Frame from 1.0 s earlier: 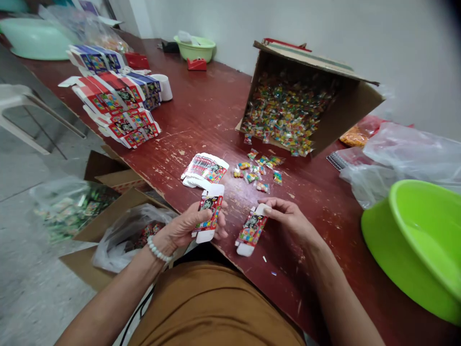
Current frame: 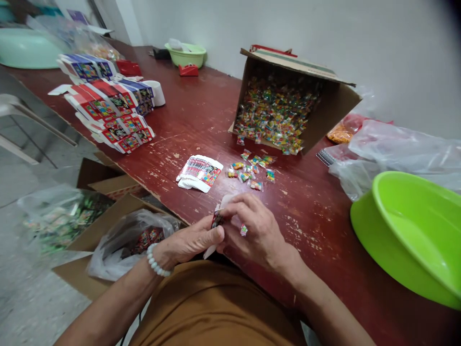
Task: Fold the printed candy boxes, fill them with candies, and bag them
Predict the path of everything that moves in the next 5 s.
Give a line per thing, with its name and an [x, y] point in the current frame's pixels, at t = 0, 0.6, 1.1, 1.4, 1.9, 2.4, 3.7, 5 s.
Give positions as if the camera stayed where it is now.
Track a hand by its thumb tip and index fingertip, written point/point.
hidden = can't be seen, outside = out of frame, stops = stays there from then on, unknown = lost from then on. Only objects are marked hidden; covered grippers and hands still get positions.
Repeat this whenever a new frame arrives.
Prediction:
red printed candy box: [217, 223] [221, 232] [223, 242] [228, 238] [233, 213] [232, 215] [226, 227] [217, 206]
left hand: [220, 231]/[235, 227] [223, 222]/[223, 253] [239, 233]/[236, 253] [245, 250]/[237, 250] [243, 220]/[244, 217] [234, 211]/[221, 195] [229, 198]/[241, 208] [223, 201]/[213, 190]
right hand: [224, 224]/[221, 222] [235, 225]/[229, 221] [237, 234]/[239, 234] [232, 238]/[234, 235] [235, 208]/[231, 210] [233, 207]/[237, 189] [232, 207]/[232, 208] [254, 185]/[258, 187]

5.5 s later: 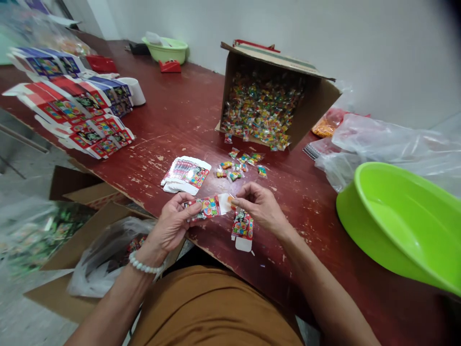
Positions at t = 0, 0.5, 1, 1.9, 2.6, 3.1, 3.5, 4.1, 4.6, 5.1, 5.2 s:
red printed candy box: [206, 208] [215, 239] [207, 226] [210, 225] [205, 228] [126, 227] hidden hidden hidden hidden hidden
red printed candy box: [243, 226] [243, 226] [243, 226] [243, 226] [243, 226] [244, 224] [245, 227] [198, 237] [200, 262] [197, 248] [197, 247]
small wrapped candy: [232, 201] [223, 223] [216, 213] hidden hidden hidden hidden hidden hidden hidden hidden
left hand: [205, 206]/[193, 203] [229, 241]/[236, 227] [222, 223]/[219, 213] [215, 200]/[217, 194] [210, 198]/[223, 195] [128, 206]/[134, 207] [186, 221]/[185, 209] [192, 250]/[193, 258] [203, 279]/[220, 274] [212, 263]/[217, 256] [214, 260]/[217, 252]
right hand: [232, 199]/[239, 200] [228, 230]/[230, 229] [223, 209]/[220, 204] [215, 206]/[215, 206] [213, 211]/[213, 217] [237, 224]/[242, 195] [243, 227]/[251, 208] [194, 238]/[209, 212] [203, 234]/[201, 228] [200, 248]/[206, 204] [202, 243]/[208, 203]

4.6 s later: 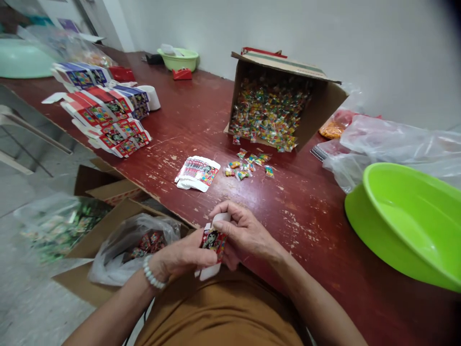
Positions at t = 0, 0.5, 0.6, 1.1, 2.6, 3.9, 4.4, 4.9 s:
red printed candy box: [213, 244] [211, 232] [211, 231] [223, 216] [229, 219] [226, 219] [225, 215] [201, 249]
left hand: [217, 258]/[230, 258] [224, 246]/[227, 242] [226, 243]/[227, 239] [241, 221]/[237, 225] [234, 202]/[236, 202] [230, 201]/[233, 193] [227, 197]/[232, 193] [201, 251]/[206, 238]
right hand: [216, 221]/[213, 217] [213, 232]/[218, 196] [215, 228]/[220, 195] [228, 203]/[230, 194] [237, 202]/[239, 203] [234, 204]/[231, 211] [240, 194]/[232, 192] [266, 172]/[267, 172]

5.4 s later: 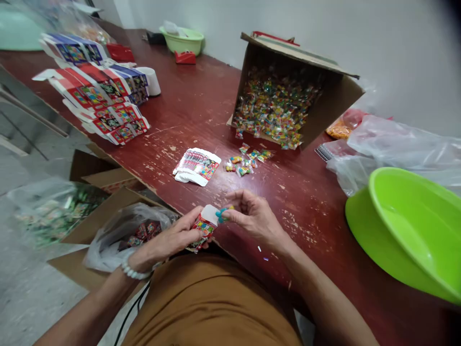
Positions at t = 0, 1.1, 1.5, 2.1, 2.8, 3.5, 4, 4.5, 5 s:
red printed candy box: [202, 232] [206, 232] [208, 235] [208, 229] [207, 231] [207, 232] [126, 219] hidden hidden
red printed candy box: hidden hidden hidden hidden hidden [205, 166] [207, 167] [204, 165] [207, 208]
small wrapped candy: [223, 212] [211, 218] hidden hidden hidden hidden hidden hidden hidden
left hand: [209, 234]/[216, 223] [208, 204]/[220, 222] [216, 207]/[225, 230] [213, 202]/[221, 209] [209, 200]/[226, 200] [215, 204]/[223, 206] [126, 206]/[127, 207] [159, 186]/[157, 175] [211, 227]/[229, 225]
right hand: [223, 214]/[224, 202] [219, 214]/[215, 218] [216, 222]/[219, 203] [212, 212]/[212, 205] [213, 215]/[211, 216] [210, 223]/[209, 219] [208, 168]/[217, 155] [215, 158]/[222, 160] [216, 202]/[216, 187]

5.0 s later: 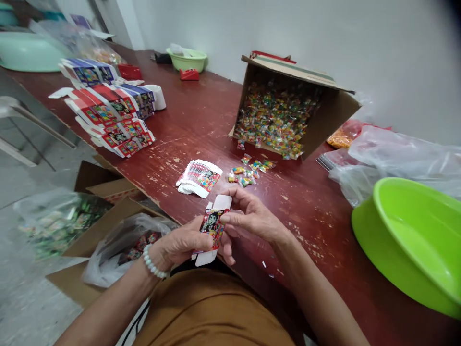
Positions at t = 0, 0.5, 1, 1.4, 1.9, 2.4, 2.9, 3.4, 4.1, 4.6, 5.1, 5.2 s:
red printed candy box: [212, 227] [215, 228] [219, 222] [219, 236] [213, 236] [211, 232] [206, 257] [174, 275] [204, 246] [206, 249] [207, 244] [206, 244]
small wrapped candy: [244, 181] [244, 181] [244, 181] [244, 181] [244, 181] [244, 181] [242, 181] [243, 192] hidden hidden hidden hidden
left hand: [215, 244]/[233, 241] [234, 231]/[233, 234] [226, 223]/[212, 200] [224, 222]/[223, 218] [216, 208]/[230, 210] [216, 207]/[228, 205] [214, 241]/[221, 241] [178, 286]/[183, 278] [218, 234]/[221, 223] [218, 219]/[225, 217] [207, 207]/[231, 211] [208, 209]/[230, 212]
right hand: [220, 218]/[220, 202] [223, 218]/[222, 207] [228, 211]/[231, 202] [226, 218]/[230, 206] [222, 216]/[223, 220] [219, 217]/[221, 223] [240, 188]/[240, 177] [242, 191]/[242, 178] [231, 221]/[223, 215] [222, 229]/[217, 228] [216, 226]/[219, 230] [215, 226]/[220, 231]

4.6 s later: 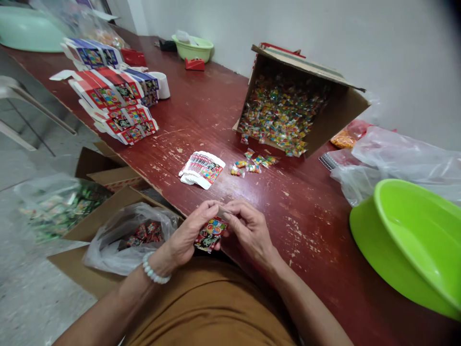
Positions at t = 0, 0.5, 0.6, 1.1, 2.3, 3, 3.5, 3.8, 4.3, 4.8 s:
red printed candy box: hidden hidden hidden [207, 169] [207, 170] [216, 210] [221, 213] [225, 219] [229, 220] [234, 213]
left hand: [221, 208]/[227, 207] [210, 196]/[233, 202] [212, 198]/[232, 203] [216, 211]/[230, 207] [197, 186]/[192, 167] [220, 225]/[234, 223] [233, 218]/[233, 216] [240, 229]/[240, 225] [243, 229]/[242, 224] [231, 214]/[220, 191]
right hand: [225, 217]/[220, 217] [219, 214]/[221, 219] [218, 215]/[223, 219] [215, 226]/[212, 221] [219, 161]/[228, 164] [230, 190]/[229, 185] [226, 206]/[224, 205] [232, 210]/[223, 207] [233, 207]/[231, 214] [238, 206]/[241, 195]

